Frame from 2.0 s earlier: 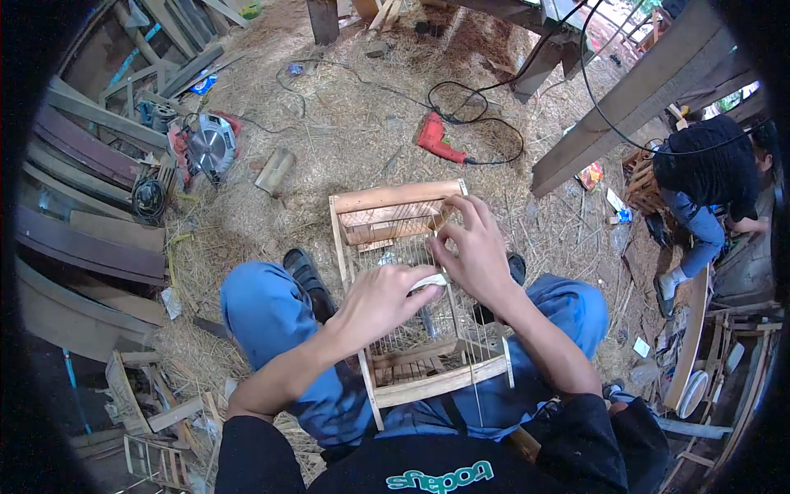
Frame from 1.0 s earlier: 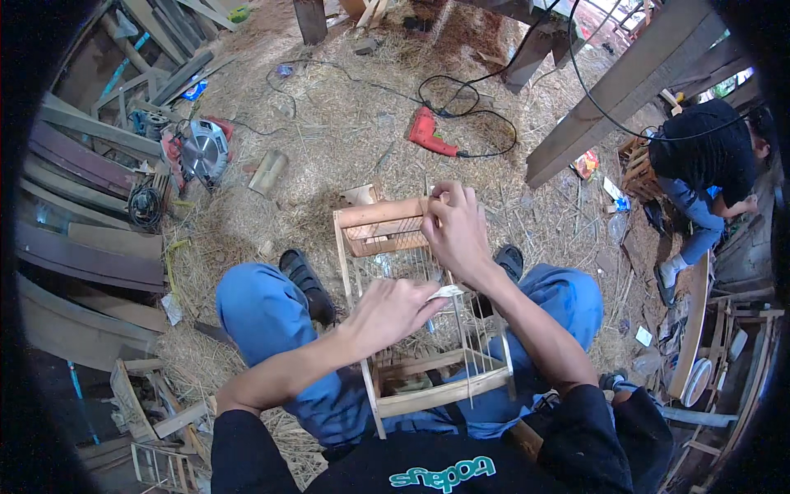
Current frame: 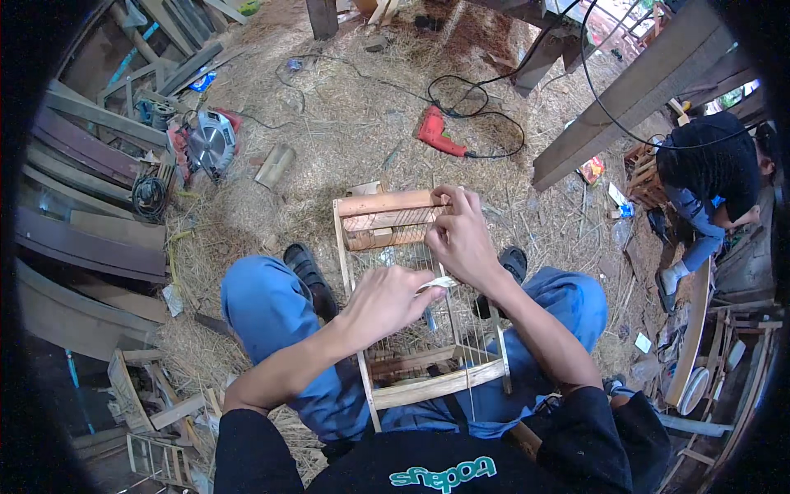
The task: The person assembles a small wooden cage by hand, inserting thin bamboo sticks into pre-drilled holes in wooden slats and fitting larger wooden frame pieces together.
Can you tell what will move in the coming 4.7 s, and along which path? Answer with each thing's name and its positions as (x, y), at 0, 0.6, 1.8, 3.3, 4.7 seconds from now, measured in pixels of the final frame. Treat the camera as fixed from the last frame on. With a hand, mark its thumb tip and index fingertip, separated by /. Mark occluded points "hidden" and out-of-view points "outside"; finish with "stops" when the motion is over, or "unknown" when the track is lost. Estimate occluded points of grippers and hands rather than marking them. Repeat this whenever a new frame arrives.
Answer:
small wooden cage with bamboo bars: (417, 301) (416, 302) (365, 235) (351, 196) (342, 202)
thin bamboo stick: (459, 319) (458, 318) hidden (396, 197) (395, 206)
left hand: (440, 294)/(427, 289) (439, 294)/(424, 289) (391, 220)/(383, 209) (383, 204)/(389, 202) (386, 198)/(391, 203)
right hand: (430, 233)/(437, 233) (427, 235)/(434, 233) (438, 236)/(438, 193) (466, 212)/(470, 212) (458, 215)/(465, 221)

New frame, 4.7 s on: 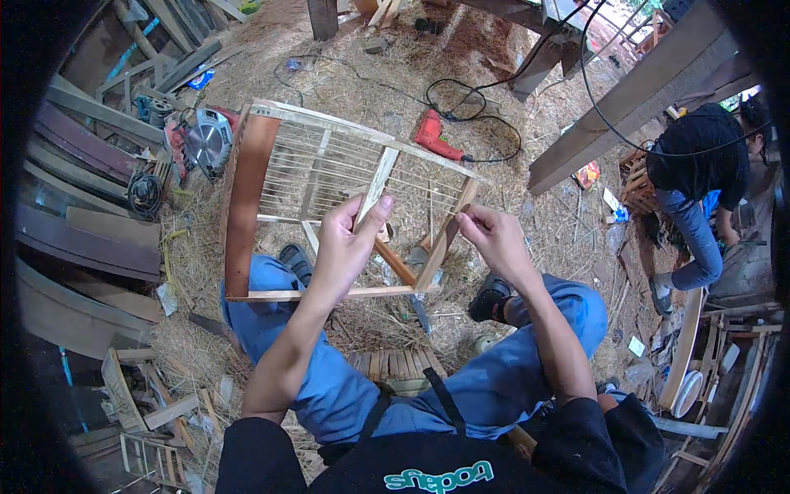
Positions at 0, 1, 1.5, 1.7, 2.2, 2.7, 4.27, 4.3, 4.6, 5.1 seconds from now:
small wooden cage with bamboo bars: (343, 204) (341, 205) (334, 202) (336, 203) (343, 201) (348, 204) (389, 172) (393, 174) (436, 211) (451, 248)
thin bamboo stick: (395, 209) (392, 210) (395, 214) (387, 209) (377, 185) (377, 192) hidden hidden hidden hidden
left hand: (387, 201)/(392, 206) (382, 200)/(389, 200) (391, 207)/(393, 210) (379, 198)/(387, 207) (362, 183)/(375, 196) (358, 182)/(368, 189) (411, 166)/(413, 178) (414, 164)/(415, 176) (426, 232)/(404, 226) (421, 213)/(417, 182)
right hand: (457, 219)/(463, 225) (452, 220)/(457, 228) (445, 220)/(452, 227) (451, 214)/(455, 225) (461, 211)/(465, 212) (469, 225)/(467, 216) (485, 195)/(540, 159) (490, 191)/(544, 156) (500, 210)/(513, 156) (491, 226)/(477, 182)

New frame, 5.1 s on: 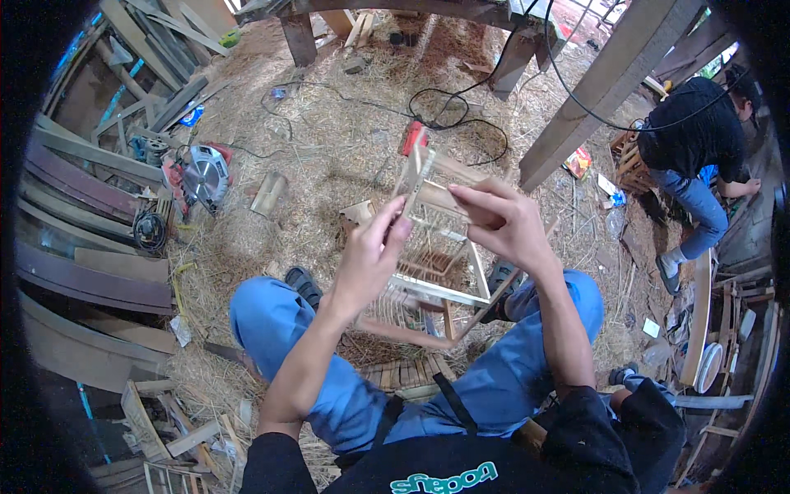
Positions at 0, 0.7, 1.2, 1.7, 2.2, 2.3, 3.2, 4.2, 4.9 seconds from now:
small wooden cage with bamboo bars: (438, 253) (432, 312) (448, 324) (437, 333) (434, 344) stops
thin bamboo stick: hidden (424, 300) (442, 306) (421, 313) (425, 320) stops
left hand: (405, 223)/(398, 195) (374, 215)/(361, 190) (388, 217)/(382, 202) (389, 231)/(384, 200) (387, 255)/(400, 239) (383, 255)/(398, 242) (389, 248)/(396, 235) stops
right hand: (475, 227)/(454, 187) (441, 224)/(436, 193) (449, 233)/(445, 211) (426, 243)/(424, 223) (420, 257)/(422, 244) (421, 259)/(422, 247) (431, 267)/(422, 253) stops

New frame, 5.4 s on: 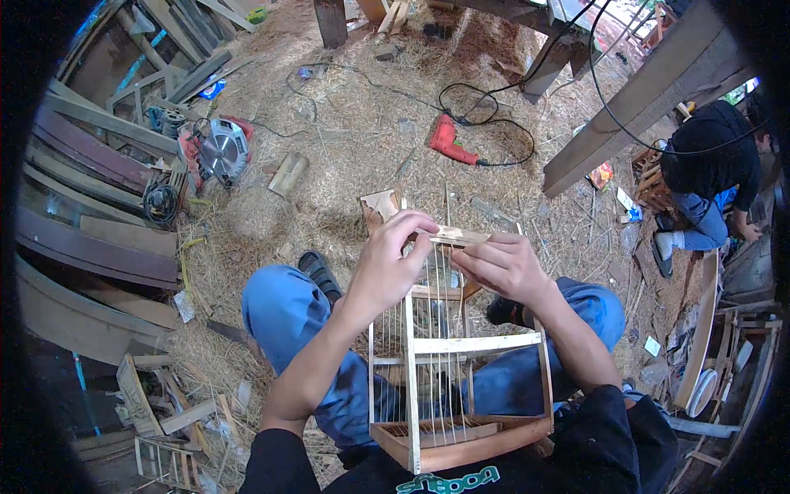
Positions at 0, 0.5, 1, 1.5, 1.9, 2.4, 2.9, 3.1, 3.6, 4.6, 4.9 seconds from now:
right hand: (465, 271)/(457, 257) (466, 276)/(455, 261) (465, 274)/(455, 260) (468, 276)/(455, 260) (468, 274)/(456, 260) (461, 273)/(454, 259) (467, 274)/(455, 259) (465, 272)/(455, 260) (460, 261)/(465, 222) (454, 250)/(464, 220) (451, 258)/(456, 270)

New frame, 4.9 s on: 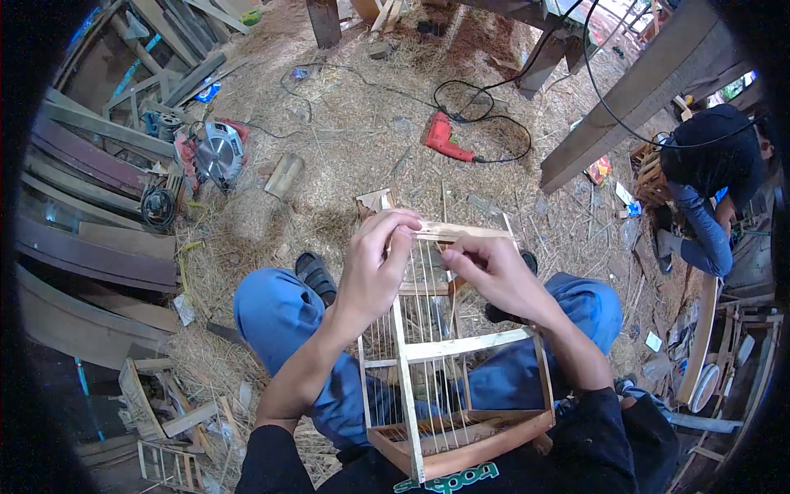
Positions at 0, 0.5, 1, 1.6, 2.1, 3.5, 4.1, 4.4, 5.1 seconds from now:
small wooden cage with bamboo bars: (449, 347) (450, 349) (448, 348) (448, 350) (451, 347) (452, 343) (464, 308) (469, 217) (454, 250)
left hand: (403, 227)/(412, 227) (405, 230)/(416, 236) (405, 231)/(413, 235) (396, 232)/(401, 237) (398, 229)/(408, 237) (410, 241)/(413, 236) (416, 255)/(410, 195) (436, 262)/(417, 213) (420, 228)/(409, 220)
right hand: (444, 257)/(450, 268) (436, 259)/(433, 279) (431, 253)/(431, 279) (432, 288)/(441, 310) (431, 290)/(435, 303) (460, 253)/(464, 228) (506, 217)/(503, 175) (518, 202)/(507, 162) (490, 209)/(487, 169)

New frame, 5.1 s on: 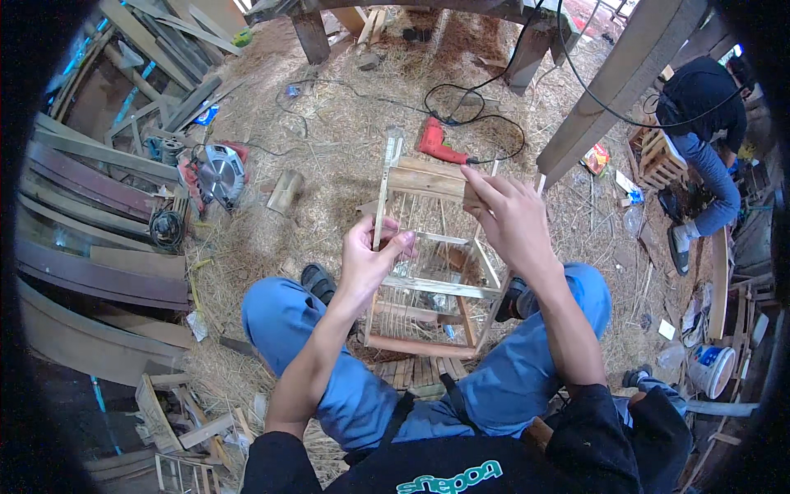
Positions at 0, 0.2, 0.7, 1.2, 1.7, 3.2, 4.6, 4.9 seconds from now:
small wooden cage with bamboo bars: (442, 253) (441, 249) (442, 259) (438, 251) (443, 254) (440, 249) (437, 241) (426, 199)
left hand: (408, 234)/(397, 227) (411, 238)/(402, 227) (414, 252)/(408, 231) (412, 243)/(396, 227) (418, 249)/(401, 229) (404, 235)/(397, 219) (399, 225)/(370, 187) (410, 229)/(396, 209)
right hand: (474, 211)/(467, 171) (469, 214)/(462, 174) (464, 218)/(454, 178) (462, 219)/(450, 178) (464, 219)/(456, 183) (467, 216)/(457, 179) (471, 207)/(476, 166) (493, 179)/(526, 147)

